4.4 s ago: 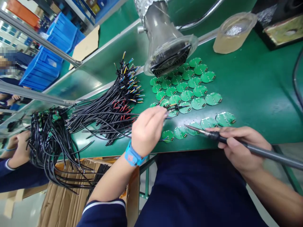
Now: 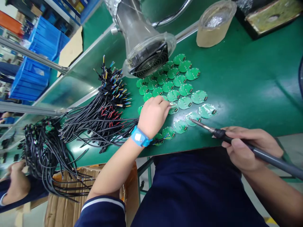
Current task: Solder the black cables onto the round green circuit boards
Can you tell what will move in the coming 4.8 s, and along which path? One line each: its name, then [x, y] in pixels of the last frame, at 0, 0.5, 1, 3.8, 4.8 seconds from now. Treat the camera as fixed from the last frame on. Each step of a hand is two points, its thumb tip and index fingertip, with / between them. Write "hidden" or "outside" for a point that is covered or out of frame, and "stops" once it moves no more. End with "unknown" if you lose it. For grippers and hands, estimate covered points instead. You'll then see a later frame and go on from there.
soldering iron: [244, 146] [240, 152] [239, 151] hidden [241, 138]
long black cable: [125, 122] [135, 134] [134, 135] [133, 135] [136, 136]
left hand: [171, 109]/[170, 108] [180, 137]/[179, 132] [179, 134]/[179, 132] [179, 130]/[178, 133] [158, 123]/[157, 120]
right hand: [229, 139]/[225, 136] [225, 149]/[223, 148] [225, 150]/[222, 147] unknown

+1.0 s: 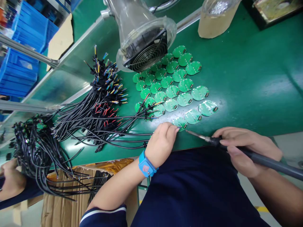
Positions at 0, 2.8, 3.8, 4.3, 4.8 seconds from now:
soldering iron: [241, 151] hidden [245, 137] [244, 136] [243, 135]
long black cable: hidden hidden [106, 119] [100, 127] [126, 130]
left hand: [179, 132]/[178, 130] [178, 128]/[177, 132] [156, 121]/[155, 118] [154, 117]/[153, 117] [184, 127]/[183, 130]

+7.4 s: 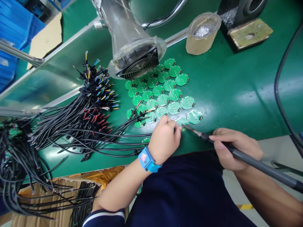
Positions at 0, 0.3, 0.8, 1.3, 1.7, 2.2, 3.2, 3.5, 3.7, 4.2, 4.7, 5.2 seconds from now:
soldering iron: [232, 150] [231, 152] [231, 153] [235, 148] [239, 144] [251, 141] [257, 150] [255, 149] [255, 148] [253, 150] [258, 142] [253, 146]
long black cable: [130, 136] [131, 135] [131, 136] [131, 135] [125, 139] [141, 138] stops
long black cable: hidden hidden hidden hidden hidden [100, 134] [145, 134] stops
left hand: [179, 128]/[179, 131] [179, 127]/[177, 132] [178, 127]/[177, 133] [181, 127]/[176, 131] [165, 138]/[164, 126] [145, 119]/[148, 116] [195, 123]/[192, 125] [195, 124]/[191, 126] [195, 124]/[191, 127] [194, 123]/[190, 126] [191, 121]/[191, 124] [191, 119]/[190, 122]

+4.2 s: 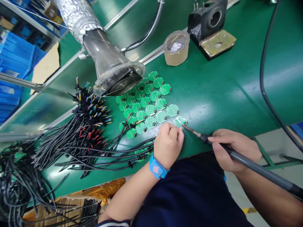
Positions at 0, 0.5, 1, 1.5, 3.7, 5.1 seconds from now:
soldering iron: [232, 153] [237, 144] [230, 150] [244, 137] [191, 148] hidden
long black cable: [140, 144] [139, 144] [138, 145] [138, 144] [150, 215] [150, 215]
left hand: [181, 129]/[178, 133] [178, 128]/[178, 131] [178, 126]/[178, 129] [178, 125]/[178, 131] outside/[69, 211] [90, 163]/[88, 152]
right hand: [213, 142]/[210, 139] [219, 135]/[215, 133] [209, 138]/[206, 136] [229, 128]/[224, 127] [179, 155]/[185, 152] unknown

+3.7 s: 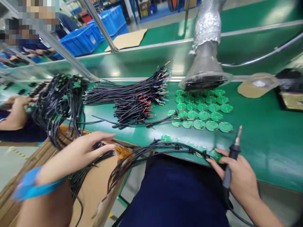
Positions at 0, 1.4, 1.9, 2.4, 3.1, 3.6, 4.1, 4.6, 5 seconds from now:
soldering iron: [231, 164] hidden [213, 161] [220, 165] [235, 172] [239, 170] [218, 161] [212, 160] [215, 157]
bunch of short red-tipped black cables: hidden [133, 115] [135, 112] [125, 105] [176, 125] stops
left hand: [117, 151]/[119, 141] [133, 121]/[138, 113] [133, 118]/[137, 110] [125, 106]/[126, 104] [172, 124]/[176, 113] [169, 148]/[168, 146] [170, 145]/[168, 147] stops

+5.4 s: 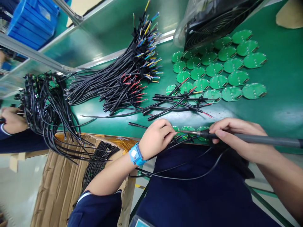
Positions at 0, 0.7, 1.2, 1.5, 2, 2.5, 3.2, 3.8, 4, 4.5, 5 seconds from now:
soldering iron: [237, 137] [242, 137] [293, 133] [300, 138] [273, 141] [265, 141] [268, 139] [266, 142] [266, 144] [291, 134] [299, 135]
short red-tipped black cable: hidden hidden hidden [182, 95] [165, 128] [164, 126] [164, 125] [165, 125] [166, 124] [170, 122] [170, 127]
left hand: [176, 134]/[176, 134] [176, 132]/[174, 135] [182, 118]/[179, 119] [194, 89]/[189, 91] [191, 129]/[190, 131] [191, 130]/[189, 133] [191, 131]/[190, 134] [191, 133]/[190, 136] [192, 132]/[190, 137] [196, 131]/[190, 134] [206, 115]/[212, 114]
right hand: [214, 132]/[212, 133] [225, 131]/[220, 132] [265, 127]/[282, 125] [264, 125]/[274, 124] [237, 133]/[239, 136] [228, 134]/[230, 134] [236, 135]/[240, 137] [232, 138]/[233, 139] [232, 140]/[235, 140] [264, 130]/[274, 127] [262, 127]/[269, 126]

